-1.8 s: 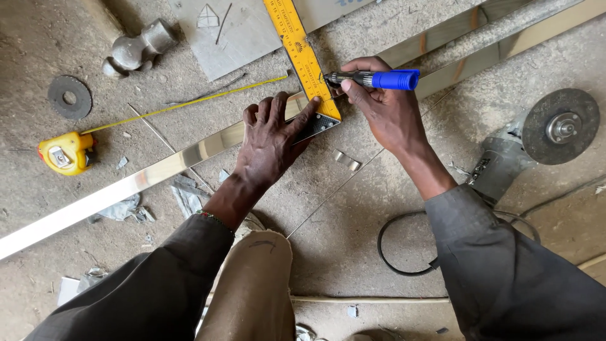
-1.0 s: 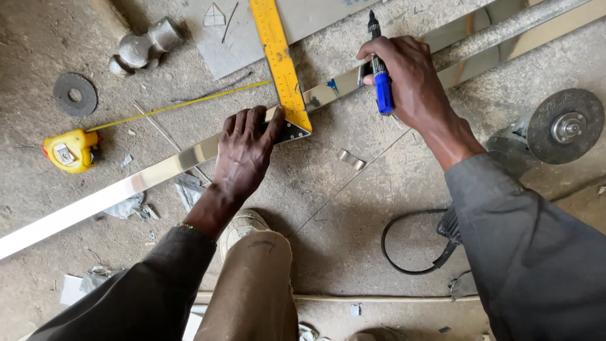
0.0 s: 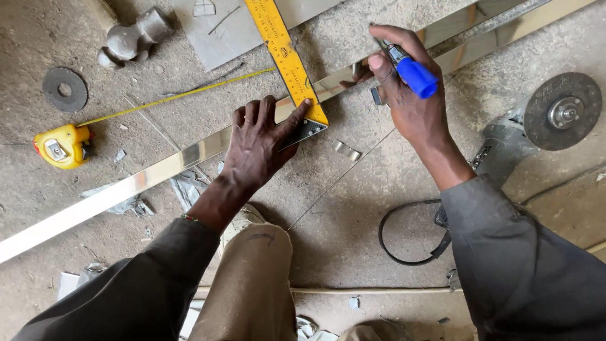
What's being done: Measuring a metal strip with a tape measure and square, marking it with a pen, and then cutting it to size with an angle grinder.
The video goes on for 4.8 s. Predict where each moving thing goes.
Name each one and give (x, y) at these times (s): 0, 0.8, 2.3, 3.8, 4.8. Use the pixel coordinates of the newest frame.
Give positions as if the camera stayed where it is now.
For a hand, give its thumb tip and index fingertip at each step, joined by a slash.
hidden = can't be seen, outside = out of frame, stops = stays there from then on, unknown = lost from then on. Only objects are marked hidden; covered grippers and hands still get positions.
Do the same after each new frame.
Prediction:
yellow try square with black handle: (295, 76) (297, 76) (301, 78) (297, 79) (250, 111)
black-barrelled marker pen: (396, 55) (347, 95) (395, 50) (344, 95) (370, 58)
blue marker cap: (418, 79) (380, 108) (403, 87) (376, 100) (370, 106)
long shiny metal strip: (218, 143) (218, 143) (223, 141) (199, 166) (199, 166)
left hand: (294, 143)/(309, 100) (298, 141)/(309, 99) (297, 140)/(299, 102) (308, 143)/(304, 97) (251, 154)/(252, 140)
right hand: (374, 59)/(373, 35) (337, 100)/(333, 86) (372, 59)/(376, 40) (340, 102)/(338, 86) (352, 103)/(351, 66)

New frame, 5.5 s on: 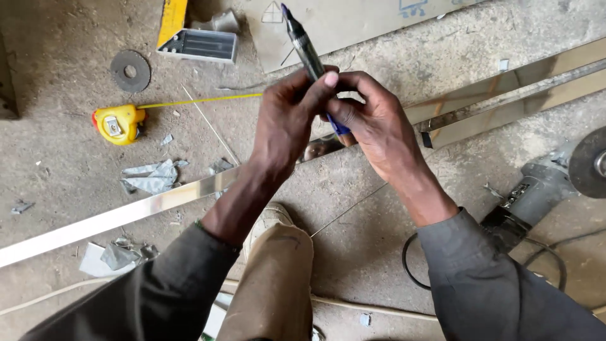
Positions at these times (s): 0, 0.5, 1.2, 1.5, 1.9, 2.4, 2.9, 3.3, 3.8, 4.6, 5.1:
black-barrelled marker pen: (309, 57) (293, 51) (291, 63) (260, 46) (302, 87) (309, 97) (257, 26) (255, 32) stops
blue marker cap: (339, 123) (332, 102) (340, 114) (348, 113) (374, 52) (348, 90) outside hidden hidden hidden hidden
long shiny metal strip: (227, 179) (227, 179) (227, 179) (227, 179) (227, 179) (227, 179) (227, 179) (227, 179) (227, 179) (257, 174) (274, 168)
grey angle grinder: (542, 185) (542, 185) (542, 185) (542, 185) (542, 185) (542, 185) (542, 185) (551, 192) (515, 175) (516, 196) (498, 186)
left hand: (328, 74)/(326, 80) (317, 58)/(322, 68) (333, 88)/(320, 70) (306, 56)/(297, 62) (287, 103)/(291, 85) (292, 101)/(291, 106) (309, 90)/(290, 52) (466, 256)/(463, 217) (485, 292)/(470, 229) (305, 159)/(319, 153) (311, 153)/(336, 152)
right hand: (334, 106)/(327, 85) (336, 107)/(331, 100) (335, 108)/(330, 113) (331, 118)/(349, 103) (373, 64)/(362, 38) (334, 97)/(331, 87) (514, 128)/(527, 122) (517, 192)/(534, 191) (502, 165)/(502, 144) (500, 192)/(510, 146) (473, 183)/(502, 136)

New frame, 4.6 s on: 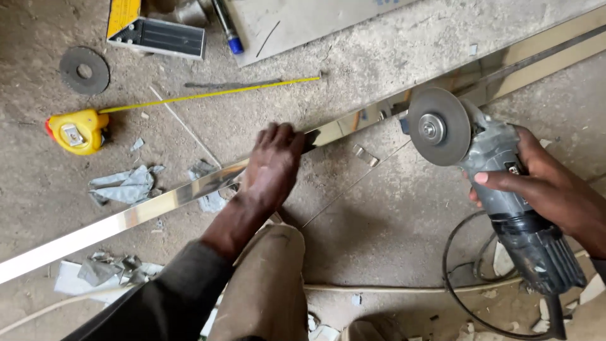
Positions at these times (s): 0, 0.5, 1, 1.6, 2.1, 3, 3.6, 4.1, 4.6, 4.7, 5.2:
long shiny metal strip: (241, 170) (257, 160) (254, 159) (251, 160) (248, 161) (245, 161) (245, 161) (243, 161) (244, 165) (246, 166) (254, 178)
grey angle grinder: (497, 175) (480, 168) (476, 167) (477, 154) (470, 147) (466, 136) (466, 144) (462, 142) (473, 153) (482, 154) (489, 178)
left hand: (291, 151)/(304, 144) (296, 145)/(321, 142) (298, 148)/(325, 139) (302, 148)/(326, 137) (297, 151)/(326, 138) (306, 152)/(325, 136) (306, 150)/(326, 136) (304, 148)/(324, 140) (307, 154)/(323, 131) (305, 142)/(325, 124) (309, 163)/(330, 139)
right hand: (481, 172)/(487, 127) (458, 166)/(480, 117) (455, 163)/(471, 124) (470, 169)/(450, 139) (445, 149)/(474, 107) (448, 142)/(447, 107) (445, 151)/(463, 113) (442, 142)/(462, 106) (449, 152)/(488, 100) (457, 153)/(495, 98) (464, 176)/(503, 118)

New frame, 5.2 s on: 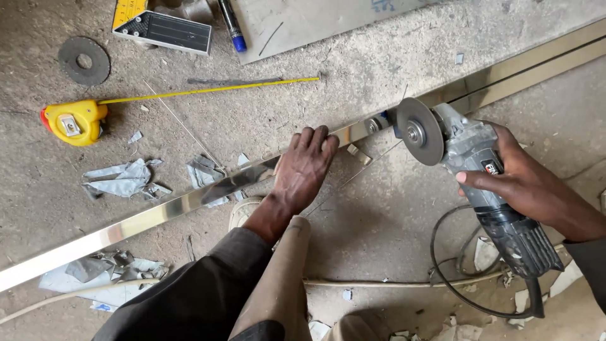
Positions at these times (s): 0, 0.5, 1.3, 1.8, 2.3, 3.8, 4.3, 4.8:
grey angle grinder: (481, 172) (469, 178) (462, 163) (459, 152) (462, 160) (497, 164) (477, 182) (467, 184)
left hand: (309, 160)/(330, 137) (317, 151)/(320, 135) (315, 153)/(319, 140) (309, 155)/(320, 134) (321, 155)/(321, 143) (300, 154)/(311, 138) (310, 157)/(317, 141) (310, 158)/(316, 145)
right hand: (458, 171)/(490, 121) (447, 177)/(483, 128) (439, 159)/(466, 119) (435, 150)/(470, 99) (442, 165)/(466, 120) (473, 161)/(503, 117) (455, 180)/(497, 131) (447, 183)/(485, 135)

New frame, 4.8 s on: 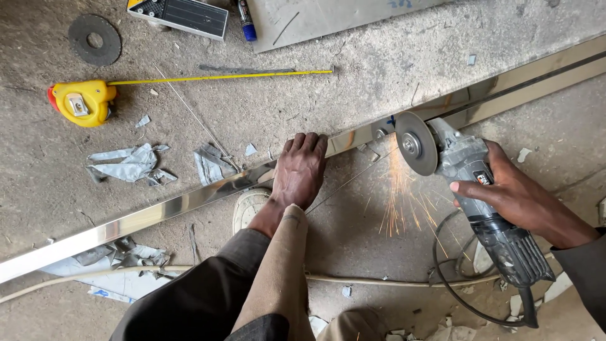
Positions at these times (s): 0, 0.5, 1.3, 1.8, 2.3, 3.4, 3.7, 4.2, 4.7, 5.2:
long shiny metal strip: (259, 174) (259, 174) (258, 175) (260, 173) (258, 175) (264, 174) (273, 172) (266, 175) stops
grey angle grinder: (473, 185) (473, 170) (467, 160) (470, 170) (469, 164) (489, 174) (495, 181) (479, 188) (473, 177) (469, 169)
left hand: (316, 153)/(323, 140) (321, 155)/(323, 144) (317, 157)/(323, 145) (320, 161)/(325, 145) (315, 159)/(324, 145) (311, 160)/(328, 143) (327, 162)/(343, 146) (306, 161)/(327, 135) stops
right hand: (455, 183)/(493, 137) (451, 167)/(495, 123) (445, 157)/(478, 112) (449, 173)/(480, 126) (449, 160)/(476, 120) (470, 169)/(491, 122) (475, 179)/(517, 131) (458, 186)/(493, 139) (450, 175)/(493, 128) (447, 168)/(494, 125)

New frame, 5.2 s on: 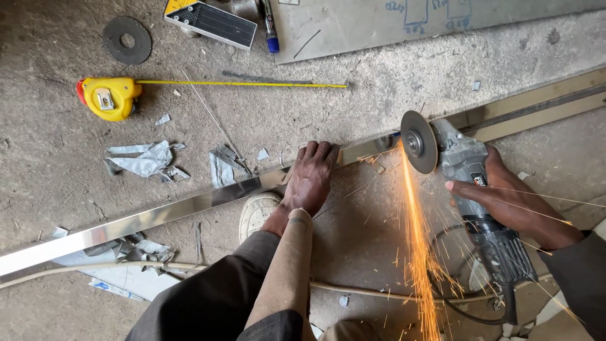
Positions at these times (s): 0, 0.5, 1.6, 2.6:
long shiny metal strip: (273, 178) (272, 178) (274, 177) (345, 178)
grey angle grinder: (471, 186) (472, 185) (482, 204) (474, 173)
left hand: (316, 167)/(336, 145) (319, 166)/(337, 147) (322, 169)/(341, 148) (462, 229)/(454, 194)
right hand: (451, 182)/(495, 146) (452, 184)/(494, 143) (462, 197)/(483, 157) (444, 256)/(471, 207)

